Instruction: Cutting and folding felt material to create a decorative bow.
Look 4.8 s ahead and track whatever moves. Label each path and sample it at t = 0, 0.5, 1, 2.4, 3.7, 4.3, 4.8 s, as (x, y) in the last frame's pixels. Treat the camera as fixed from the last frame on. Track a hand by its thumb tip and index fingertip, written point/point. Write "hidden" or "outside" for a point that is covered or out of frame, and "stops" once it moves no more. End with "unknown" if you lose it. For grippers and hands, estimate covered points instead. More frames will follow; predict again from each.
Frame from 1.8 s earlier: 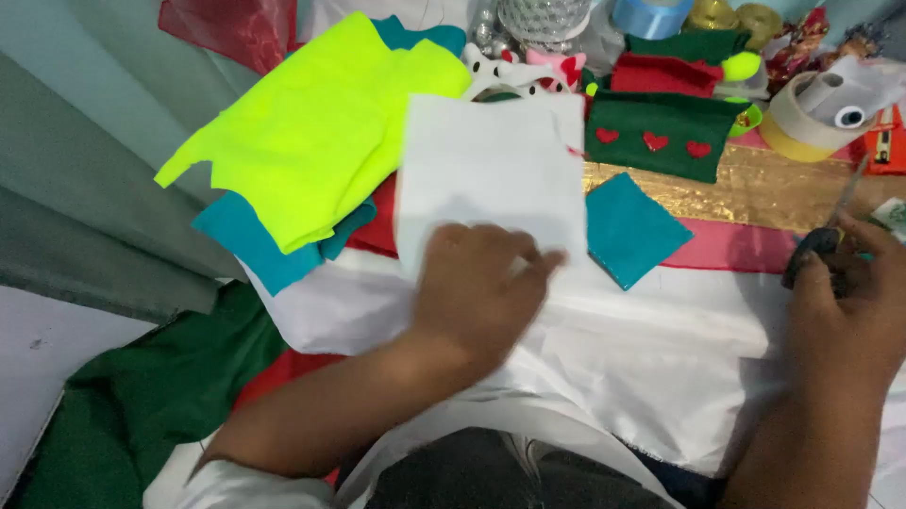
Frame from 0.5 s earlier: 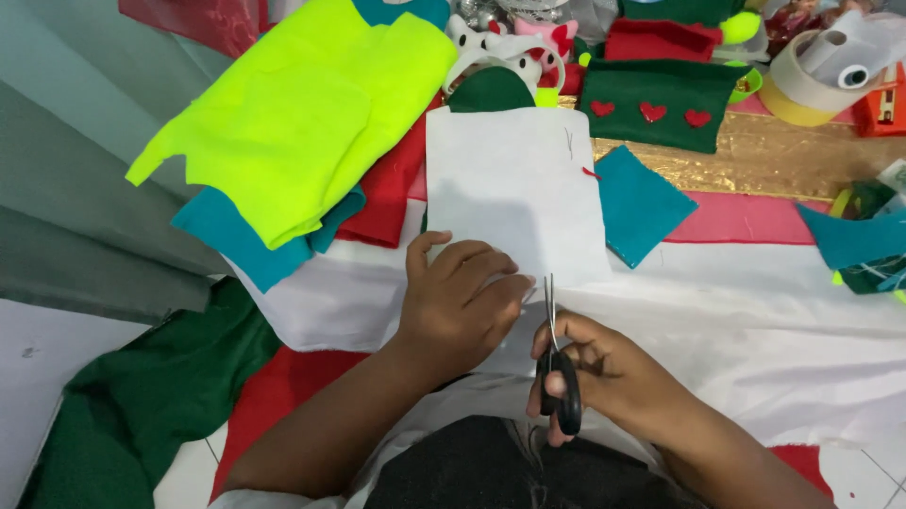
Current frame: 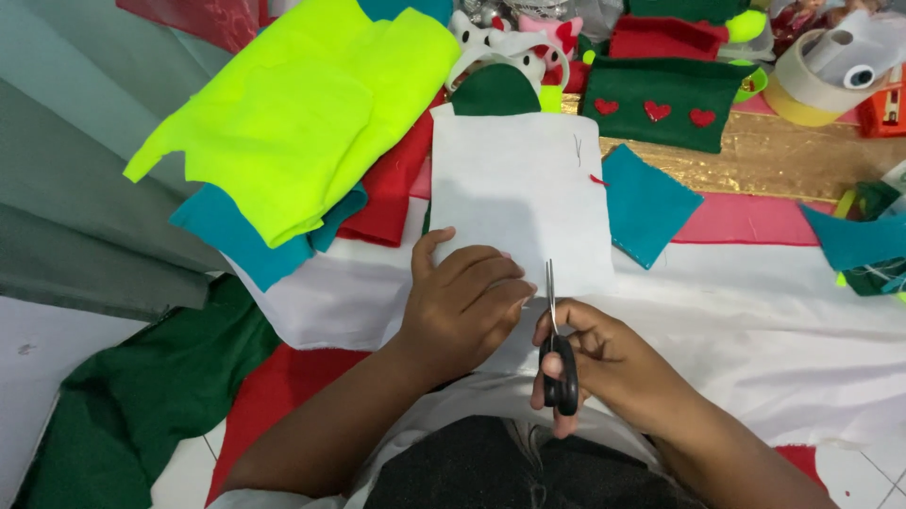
black-handled scissors: (555, 342) (552, 369) (552, 342) (554, 324) (720, 351) (682, 275) (674, 270)
large white felt sheet: (521, 202) (520, 204) (521, 207) (523, 216) (518, 225) stops
left hand: (520, 284)/(526, 293) (518, 283)/(525, 292) (519, 287)/(524, 296) (522, 298)/(523, 309) (510, 320)/(536, 316) (548, 294)/(555, 308) (555, 293)/(554, 314)
right hand: (541, 354)/(538, 347) (542, 392)/(537, 378) (542, 355)/(532, 346) (544, 327)/(527, 330) (720, 363)/(672, 314) (679, 293)/(654, 286) (668, 289)/(648, 285)

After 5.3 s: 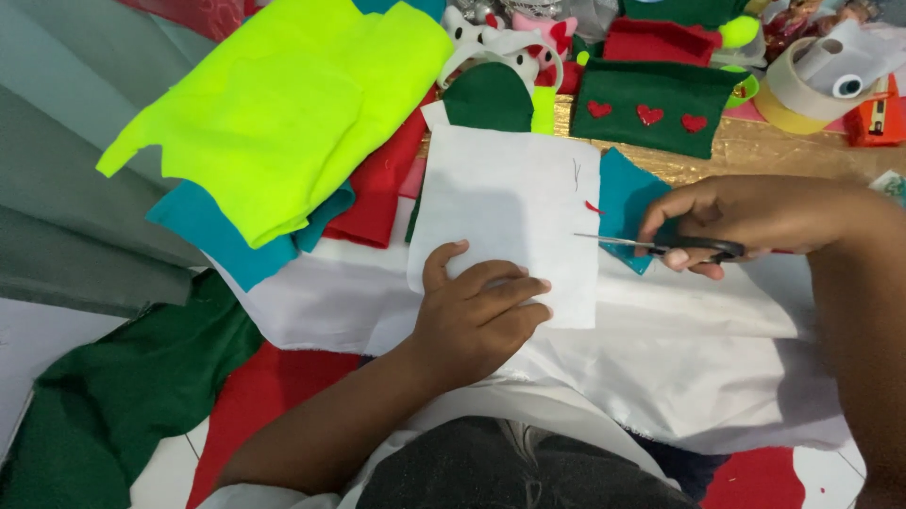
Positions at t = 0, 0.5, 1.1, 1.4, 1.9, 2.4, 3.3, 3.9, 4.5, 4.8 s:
black-handled scissors: (665, 246) (661, 244) (647, 239) (635, 242) (625, 244) (629, 246) (607, 387) (582, 356) (596, 350) (607, 348)
large white felt sheet: (508, 226) (507, 227) (506, 229) (504, 229) (505, 231) (505, 232) (520, 237) (516, 237) (539, 250) (547, 248)
left hand: (544, 294)/(538, 319) (544, 297)/(535, 318) (534, 293)/(530, 320) (537, 298)/(528, 320) (536, 301)/(527, 322) (530, 299)/(523, 325) (531, 361)/(545, 310) (512, 307)/(531, 292) (549, 327)/(562, 311) (568, 344)/(582, 328)
right hand: (661, 261)/(643, 263) (664, 263)/(642, 259) (644, 253)/(624, 255) (637, 260)/(616, 258) (619, 257)/(608, 261) (630, 265)/(611, 259) (587, 401)/(581, 363) (584, 358)/(568, 363) (589, 349)/(587, 347) (589, 349)/(589, 339)

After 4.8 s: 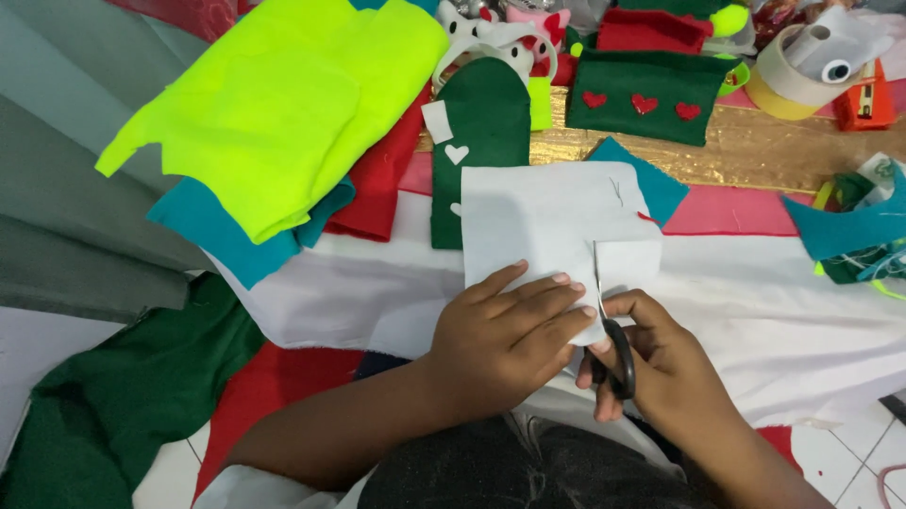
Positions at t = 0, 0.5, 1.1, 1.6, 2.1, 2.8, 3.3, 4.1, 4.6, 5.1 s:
black-handled scissors: (610, 336) (609, 340) (607, 345) (606, 341) (612, 364) (759, 268) (757, 263) (746, 259) (749, 255) (747, 250)
large white felt sheet: (549, 238) (549, 237) (552, 233) (550, 234) (554, 234) (392, 43) (275, 89) (290, 90) stops
small white felt rectangle: (628, 266) (628, 268) (630, 273) (632, 271) (630, 289) (554, 380) stops
neon yellow felt sheet: (272, 110) (272, 110) (272, 110) (272, 110) (272, 110) (272, 110) (315, 136) (340, 118) (398, 129) (398, 129)
left hand: (573, 333)/(586, 315) (572, 328)/(589, 314) (575, 318)/(588, 306) (573, 321)/(586, 308) (568, 317)/(583, 303) outside/(219, 4) (254, 200)/(265, 176) (401, 181)/(409, 157) (494, 179)/(443, 147) (493, 182)/(460, 139)
right hand: (592, 337)/(592, 328) (589, 337)/(590, 322) (588, 334)/(594, 334) (580, 331)/(590, 325) (593, 373)/(595, 347) (708, 277)/(764, 248) (705, 275)/(760, 243) (703, 265)/(760, 235) (702, 269)/(752, 234) (698, 265)/(748, 231)

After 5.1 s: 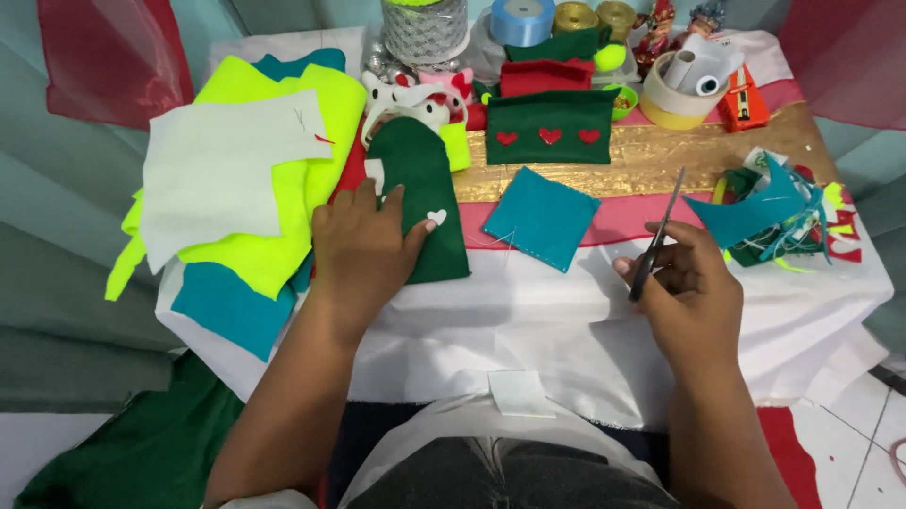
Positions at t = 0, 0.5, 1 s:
left hand: (430, 220)/(397, 187) (417, 218)/(376, 168) (343, 229)/(332, 189)

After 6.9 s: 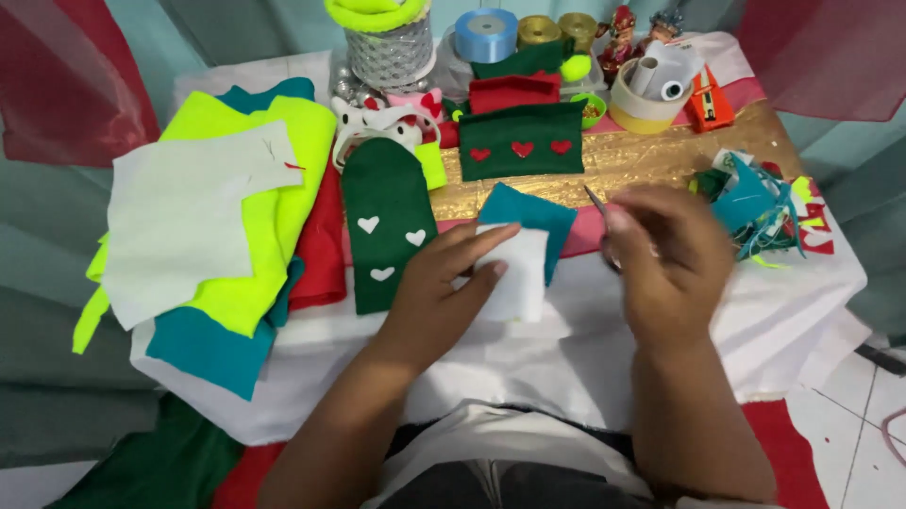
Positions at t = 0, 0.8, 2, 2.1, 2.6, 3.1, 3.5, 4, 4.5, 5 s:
small white felt rectangle: (511, 271) (544, 230) (502, 228) (494, 229) (488, 230) (498, 238) (511, 252) (505, 242) (501, 254) (497, 249)
left hand: (498, 265)/(512, 228) (510, 263)/(496, 188) (502, 258)/(510, 226) (503, 259)/(512, 222) (500, 262)/(515, 232) (510, 265)/(519, 241) stops
right hand: (623, 217)/(632, 204) (587, 226)/(609, 197) (526, 274)/(539, 258) (515, 276)/(525, 261) (517, 267)/(522, 261) (525, 268)/(536, 274) (552, 284)/(566, 286) (746, 217)/(748, 217) (786, 219)/(783, 210) (781, 212)/(812, 222)

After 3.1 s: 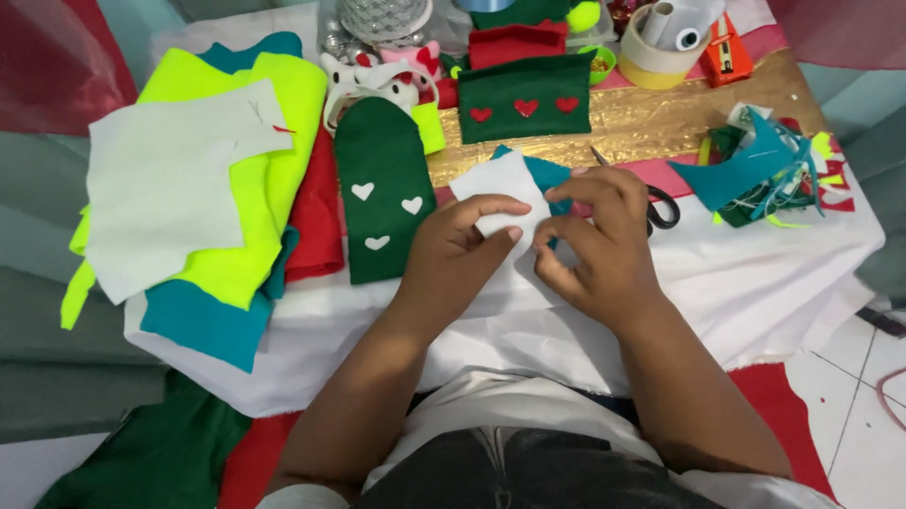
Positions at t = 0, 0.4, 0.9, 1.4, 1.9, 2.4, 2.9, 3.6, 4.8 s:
black-handled scissors: (648, 202) (648, 202) (648, 202) (648, 202) (648, 202) (648, 202) (648, 202) (655, 183) (575, 272)
small white felt rectangle: (504, 201) (519, 215) (512, 205) (507, 218) (504, 213) (512, 223) (510, 216) (507, 204) (503, 202)
left hand: (517, 228)/(527, 203) (519, 232)/(532, 204) (511, 226)/(523, 194) (511, 233)/(529, 204) (509, 223)/(525, 201) (515, 228)/(535, 210) (511, 219)/(525, 206) (491, 216)/(518, 194) (520, 229)/(509, 174)
right hand: (533, 232)/(544, 239) (561, 248)/(576, 250) (767, 175)/(769, 174) (806, 179)/(803, 169) (802, 170)/(837, 180) (846, 180)/(852, 179) (753, 195)/(765, 169) (659, 214)/(659, 169) (568, 301)/(570, 263)

